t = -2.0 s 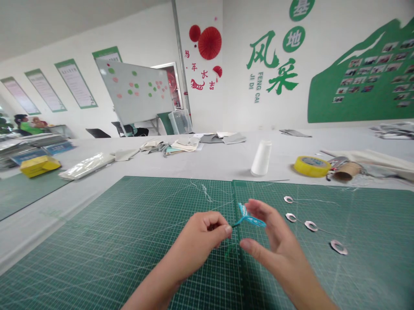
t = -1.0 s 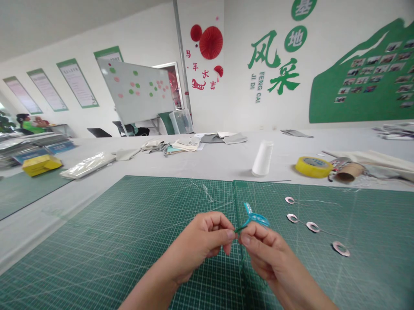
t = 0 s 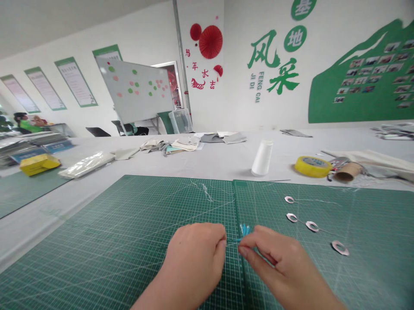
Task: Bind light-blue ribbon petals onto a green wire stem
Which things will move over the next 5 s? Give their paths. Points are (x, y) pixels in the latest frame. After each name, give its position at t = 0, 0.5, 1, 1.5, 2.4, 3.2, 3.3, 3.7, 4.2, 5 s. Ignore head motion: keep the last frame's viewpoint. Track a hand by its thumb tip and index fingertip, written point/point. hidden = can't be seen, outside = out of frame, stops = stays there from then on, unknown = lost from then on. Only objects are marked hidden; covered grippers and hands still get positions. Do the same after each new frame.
light-blue ribbon flower on green wire stem: (245, 232) (243, 217) (244, 214) (243, 210) (256, 268) (243, 214) (242, 211) (258, 249) (258, 273) (244, 213)
left hand: (222, 240)/(216, 257) (220, 224)/(221, 238) (222, 222)/(223, 235) (229, 227)/(228, 235) (220, 255)/(215, 272) (227, 226)/(226, 236) (228, 226)/(228, 234) (233, 255)/(235, 263) (226, 266)/(227, 285) (231, 227)/(229, 235)
right hand: (243, 246)/(241, 261) (249, 252)/(236, 251) (249, 258)/(233, 250) (245, 243)/(237, 250) (243, 252)/(244, 269) (255, 255)/(240, 248) (255, 252)/(241, 246) (244, 242)/(245, 262) (242, 248)/(247, 266) (255, 245)/(243, 249)

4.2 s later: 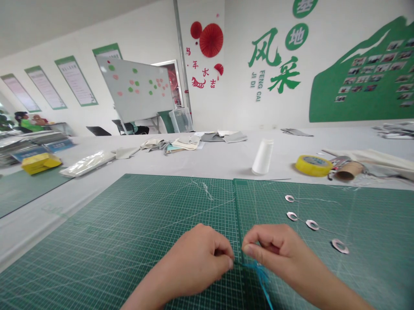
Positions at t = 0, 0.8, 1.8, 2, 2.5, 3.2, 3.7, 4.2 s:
light-blue ribbon flower on green wire stem: (258, 270) (245, 211) (255, 275) (247, 243) (243, 212) (270, 290) (252, 268) (243, 216)
left hand: (227, 263)/(227, 281) (231, 224)/(230, 233) (225, 267)/(225, 281) (223, 246)/(222, 262) (227, 223)/(228, 232) (236, 284)/(240, 294) (223, 254)/(220, 272) (227, 226)/(224, 236)
right hand: (243, 245)/(248, 263) (255, 242)/(243, 246) (241, 247)/(246, 262) (244, 247)/(241, 262) (252, 247)/(239, 247) (240, 247)/(241, 262) (247, 251)/(244, 268) (252, 253)/(242, 264)

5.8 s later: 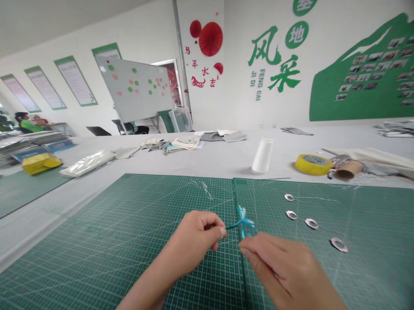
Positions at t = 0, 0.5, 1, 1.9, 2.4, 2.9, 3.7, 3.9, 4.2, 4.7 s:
light-blue ribbon flower on green wire stem: (244, 221) (239, 205) (267, 272) (243, 220) (238, 204) (266, 270) (247, 232) (243, 222) (242, 214) (235, 205)
left hand: (224, 230)/(223, 242) (225, 221)/(225, 228) (233, 270)/(238, 278) (224, 230)/(223, 242) (224, 220)/(223, 227) (236, 270)/(238, 279) (224, 242)/(223, 256) (225, 233)/(224, 243) (226, 227)/(227, 231) (226, 213)/(223, 225)
right hand: (249, 249)/(242, 265) (247, 236)/(243, 249) (239, 236)/(242, 249) (245, 250)/(240, 266) (244, 237)/(243, 254) (240, 241)/(244, 255) (247, 253)/(244, 270) (250, 249)/(240, 261) (253, 244)/(241, 252) (243, 239)/(240, 252)

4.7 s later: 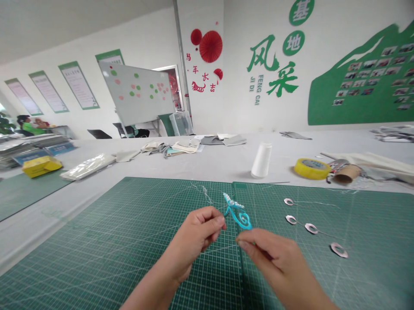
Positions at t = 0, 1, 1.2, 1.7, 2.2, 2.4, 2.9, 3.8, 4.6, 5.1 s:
light-blue ribbon flower on green wire stem: (235, 209) (253, 221) (248, 218) (250, 218) (269, 293) (261, 282) (240, 227) (258, 257) (242, 239) (234, 214)
left hand: (226, 217)/(223, 230) (240, 227)/(234, 244) (236, 226)/(236, 239) (238, 229)/(233, 234) (239, 290)/(236, 288) (230, 278)/(232, 286) (222, 236)/(222, 242) (234, 261)/(229, 261) (221, 246)/(221, 254) (221, 225)/(218, 230)
right hand: (243, 244)/(240, 257) (235, 241)/(231, 222) (242, 231)/(243, 238) (243, 233)/(250, 249) (239, 242)/(243, 250) (243, 241)/(246, 254) (247, 258)/(242, 270) (234, 242)/(242, 253) (246, 256)/(240, 272) (240, 249)/(236, 262)

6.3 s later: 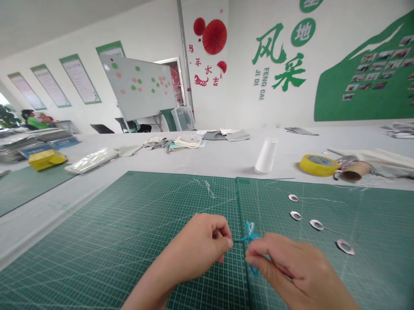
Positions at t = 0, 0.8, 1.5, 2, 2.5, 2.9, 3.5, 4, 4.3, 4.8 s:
light-blue ribbon flower on green wire stem: (250, 237) (241, 205) (269, 288) (249, 233) (241, 206) (251, 221) (262, 281) (246, 228) (243, 214) (252, 224)
left hand: (229, 245)/(229, 252) (229, 217)/(223, 222) (235, 283)/(235, 284) (228, 240)/(228, 249) (229, 218)/(225, 224) (235, 231)/(229, 233) (228, 278)/(231, 286) (227, 237)/(226, 244) (227, 223)/(224, 230) (234, 232)/(228, 235)
right hand: (249, 253)/(248, 269) (244, 239)/(243, 250) (242, 240)/(246, 250) (249, 252)/(246, 266) (247, 240)/(243, 249) (242, 235)/(247, 246) (242, 243)/(246, 254) (246, 250)/(243, 261) (245, 243)/(241, 253) (242, 232)/(247, 245)

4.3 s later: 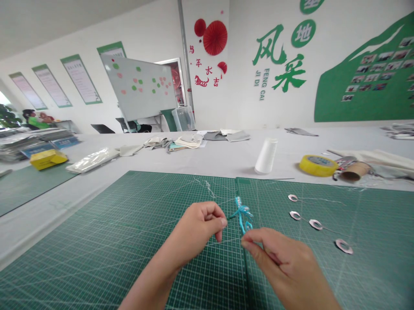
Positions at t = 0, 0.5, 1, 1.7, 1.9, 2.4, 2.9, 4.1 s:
light-blue ribbon flower on green wire stem: (243, 213) (251, 222) (268, 281) (247, 217) (246, 209) (257, 224) (273, 287) (250, 214)
left hand: (227, 221)/(225, 228) (234, 229)/(228, 232) (235, 276)/(237, 281) (230, 226)/(231, 234) (231, 221)/(230, 228) (239, 233)/(235, 236) (242, 285)/(241, 288) (240, 231)/(233, 232)
right hand: (245, 240)/(241, 250) (242, 230)/(247, 242) (246, 241)/(252, 251) (250, 244)/(245, 254) (251, 241)/(246, 252) (246, 234)/(254, 248) (247, 244)/(253, 252) (255, 243)/(249, 253)

